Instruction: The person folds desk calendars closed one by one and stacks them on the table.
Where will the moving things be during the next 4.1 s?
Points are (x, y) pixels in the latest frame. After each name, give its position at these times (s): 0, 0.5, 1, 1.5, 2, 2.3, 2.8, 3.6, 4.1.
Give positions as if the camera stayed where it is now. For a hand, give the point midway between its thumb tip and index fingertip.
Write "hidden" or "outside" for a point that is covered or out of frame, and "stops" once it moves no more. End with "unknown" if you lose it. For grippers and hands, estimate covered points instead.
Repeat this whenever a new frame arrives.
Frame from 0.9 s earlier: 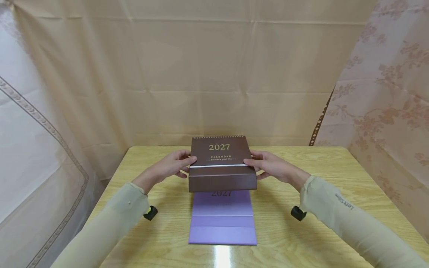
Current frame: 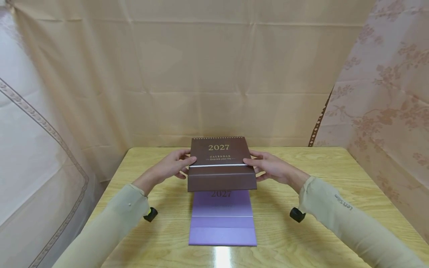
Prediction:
brown 2027 desk calendar: (220, 162) (220, 165) (221, 168) (221, 168) (222, 171) (222, 176) (221, 192) (218, 205) (219, 205)
left hand: (195, 154) (197, 157) (198, 159) (201, 162) (202, 165) (202, 170) (200, 185) (199, 197) (201, 198)
right hand: (246, 156) (246, 157) (246, 160) (246, 160) (247, 163) (247, 167) (246, 181) (244, 194) (243, 193)

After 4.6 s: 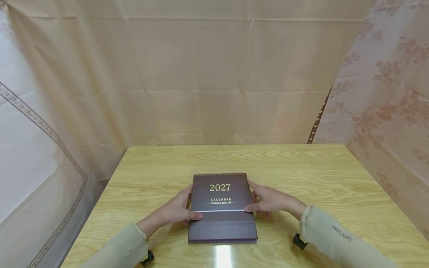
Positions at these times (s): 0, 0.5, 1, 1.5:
left hand: (204, 199) (200, 200) (201, 204) (202, 208)
right hand: (245, 193) (244, 197) (240, 201) (239, 206)

